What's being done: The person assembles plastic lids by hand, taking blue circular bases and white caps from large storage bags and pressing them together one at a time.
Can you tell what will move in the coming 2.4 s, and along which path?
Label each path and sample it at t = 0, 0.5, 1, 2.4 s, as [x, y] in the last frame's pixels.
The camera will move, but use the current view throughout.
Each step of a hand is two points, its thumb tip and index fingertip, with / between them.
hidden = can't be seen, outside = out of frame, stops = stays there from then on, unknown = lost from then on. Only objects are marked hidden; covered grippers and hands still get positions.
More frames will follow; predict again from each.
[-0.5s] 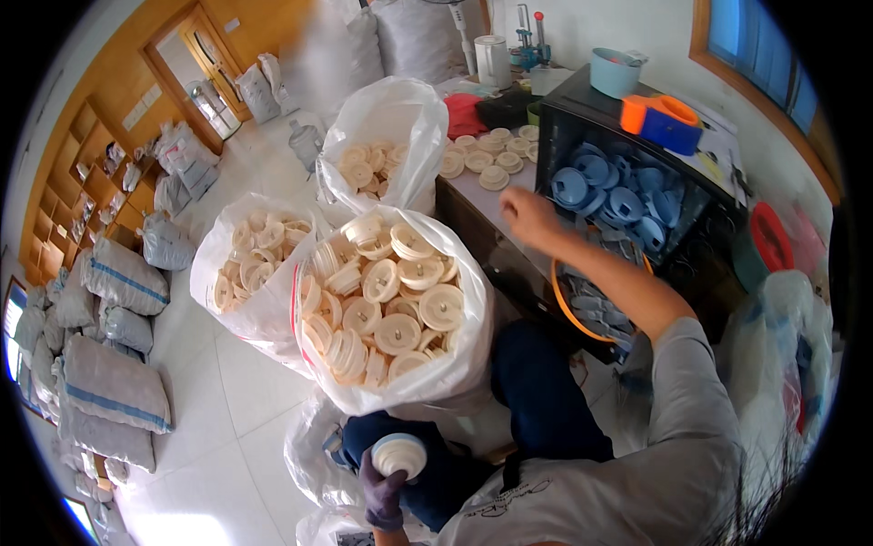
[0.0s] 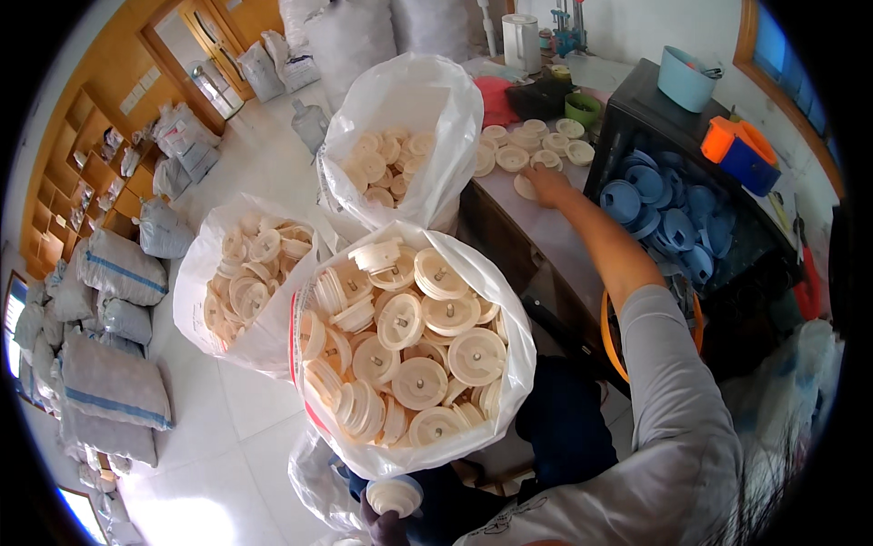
white plastic cap: [393, 497] [403, 500] [413, 477] [411, 470]
white plastic cap: [546, 161] [541, 161] [490, 45] outside
left hand: [392, 508]/[382, 493] [398, 500]/[384, 484] [407, 480]/[392, 461] [413, 486]/[401, 456]
right hand: [537, 198]/[522, 175] [542, 161]/[543, 147] [482, 52]/[510, 36] outside

